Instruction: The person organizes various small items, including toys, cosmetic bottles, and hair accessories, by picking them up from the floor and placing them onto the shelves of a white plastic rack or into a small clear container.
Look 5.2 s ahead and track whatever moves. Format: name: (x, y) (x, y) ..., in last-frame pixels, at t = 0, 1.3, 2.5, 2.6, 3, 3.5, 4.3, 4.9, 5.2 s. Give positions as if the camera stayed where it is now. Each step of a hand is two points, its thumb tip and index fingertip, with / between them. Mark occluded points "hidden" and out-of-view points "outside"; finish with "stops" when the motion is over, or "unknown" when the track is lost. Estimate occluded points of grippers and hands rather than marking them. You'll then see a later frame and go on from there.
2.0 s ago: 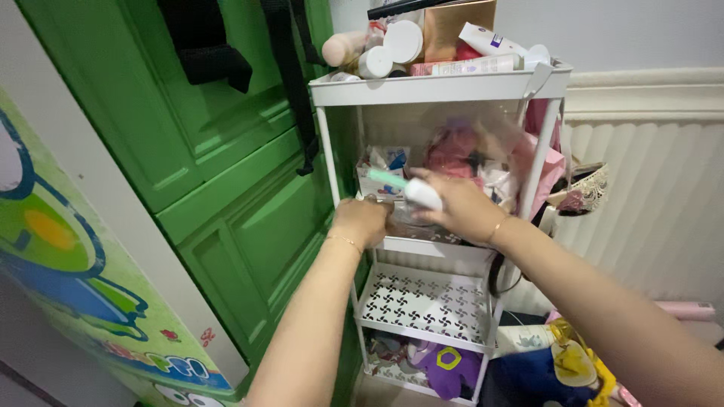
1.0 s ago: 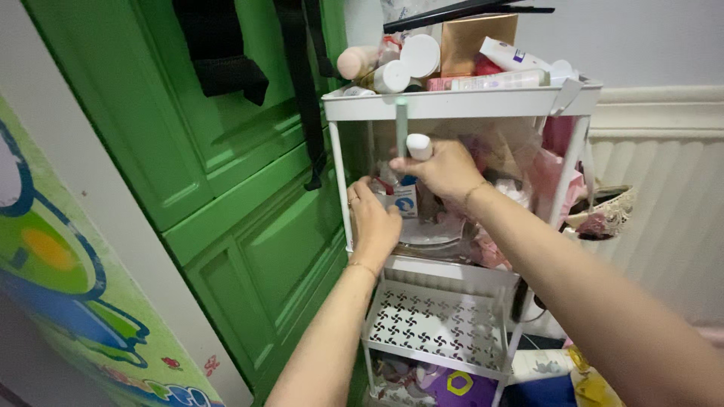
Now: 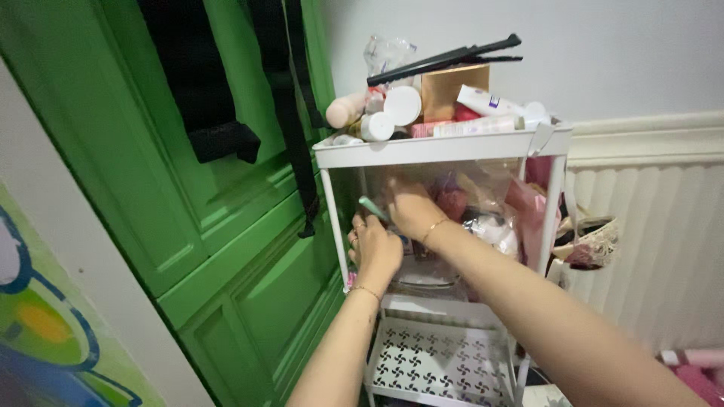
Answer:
clear pouch of colorful hair clips: (416, 275) (384, 270) (392, 274) stops
white tube with dark cap: (545, 397) (545, 397) (545, 397) (545, 397) outside outside (396, 321) stops
left hand: (388, 235)/(373, 219) (400, 299)/(396, 292) outside outside outside outside (406, 403)/(388, 377) (457, 397)/(441, 380) outside
right hand: (390, 201)/(389, 182) (427, 274)/(427, 262) outside/(540, 406) outside outside outside (395, 340)/(399, 331) (458, 389)/(457, 379) outside/(677, 402)

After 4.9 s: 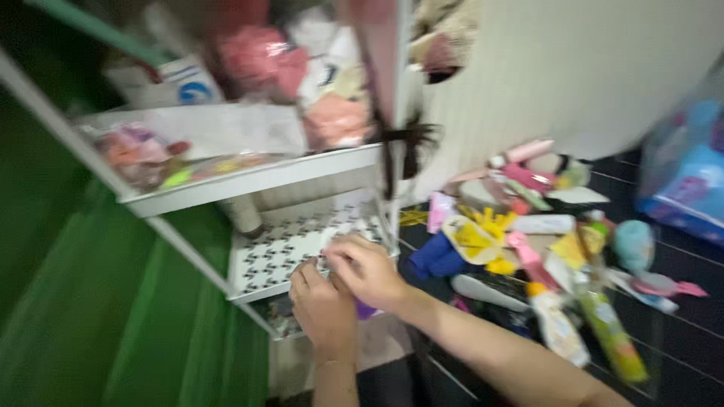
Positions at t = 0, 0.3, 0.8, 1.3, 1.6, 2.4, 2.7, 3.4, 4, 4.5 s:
pink bottle with coral cap: hidden hidden (532, 215) (495, 228) (493, 238) (261, 257) (238, 249) (234, 239) stops
tall yellow-green bottle: (609, 333) (609, 333) (609, 333) (609, 333) (623, 339) (331, 236) (329, 202) (335, 203) stops
left hand: (337, 269)/(315, 260) (444, 257)/(436, 273) (522, 260)/(509, 219) (513, 243)/(487, 233) (503, 250)/(480, 209) (277, 258)/(254, 246) (248, 252)/(235, 246) (292, 270)/(243, 269) (510, 239)/(511, 223) (543, 198)/(509, 178)
right hand: (335, 261)/(331, 251) (502, 216)/(505, 191) (560, 231)/(555, 207) (570, 287)/(591, 261) (576, 331)/(593, 299) (319, 257)/(330, 221) (307, 204)/(329, 178) (367, 303)/(362, 287) (524, 151)/(516, 146) (523, 142)/(521, 158)

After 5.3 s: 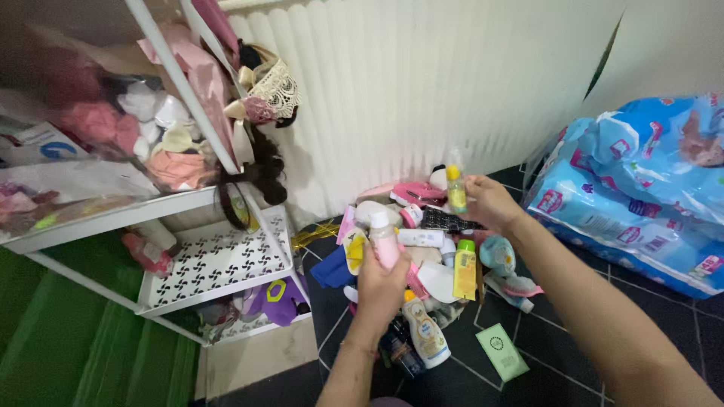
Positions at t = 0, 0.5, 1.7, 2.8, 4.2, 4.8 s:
pale pink bottle with white cap: (385, 242) (355, 259) (399, 271) (374, 258) (129, 322) (130, 290)
small bottle with yellow cap: (456, 189) (411, 250) (467, 186) (408, 265) (135, 304) (143, 275)
yellow tube with green cap: (465, 270) (465, 270) (465, 270) (465, 270) (208, 267) (170, 233)
clear plastic wrapper: (455, 162) (412, 242) (483, 368) stops
left hand: (406, 254)/(393, 246) (394, 258)/(376, 240) (429, 295)/(408, 278) (412, 267)/(403, 248) (161, 320)/(124, 324) (157, 282)/(136, 282)
right hand: (466, 185)/(458, 185) (423, 235)/(405, 222) (488, 164)/(489, 145) (428, 218)/(420, 209) (214, 280)/(223, 274) (176, 269)/(177, 266)

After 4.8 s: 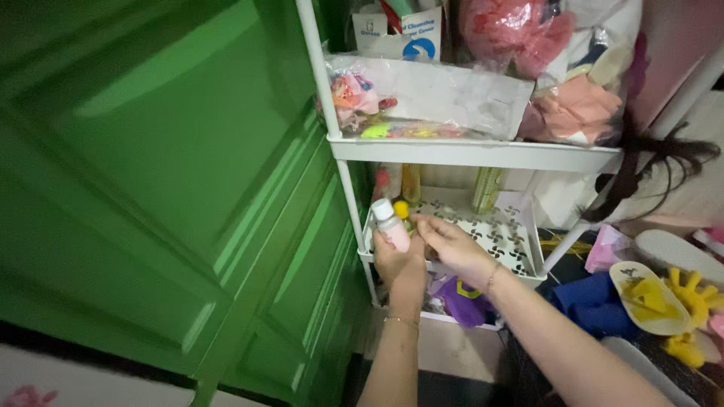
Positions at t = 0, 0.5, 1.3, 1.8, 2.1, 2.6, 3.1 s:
pale pink bottle with white cap: (390, 226) (384, 225) (435, 193) (438, 202) stops
small bottle with yellow cap: (404, 216) (402, 198) (413, 208) stops
left hand: (419, 229)/(392, 220) (408, 230)/(378, 221) (444, 260)/(421, 229) (585, 293)/(597, 287) (676, 341)/(686, 334) outside outside
right hand: (424, 222)/(415, 218) (400, 208)/(411, 191) (427, 208)/(445, 187) (633, 300)/(635, 284) (657, 373)/(671, 316) outside outside

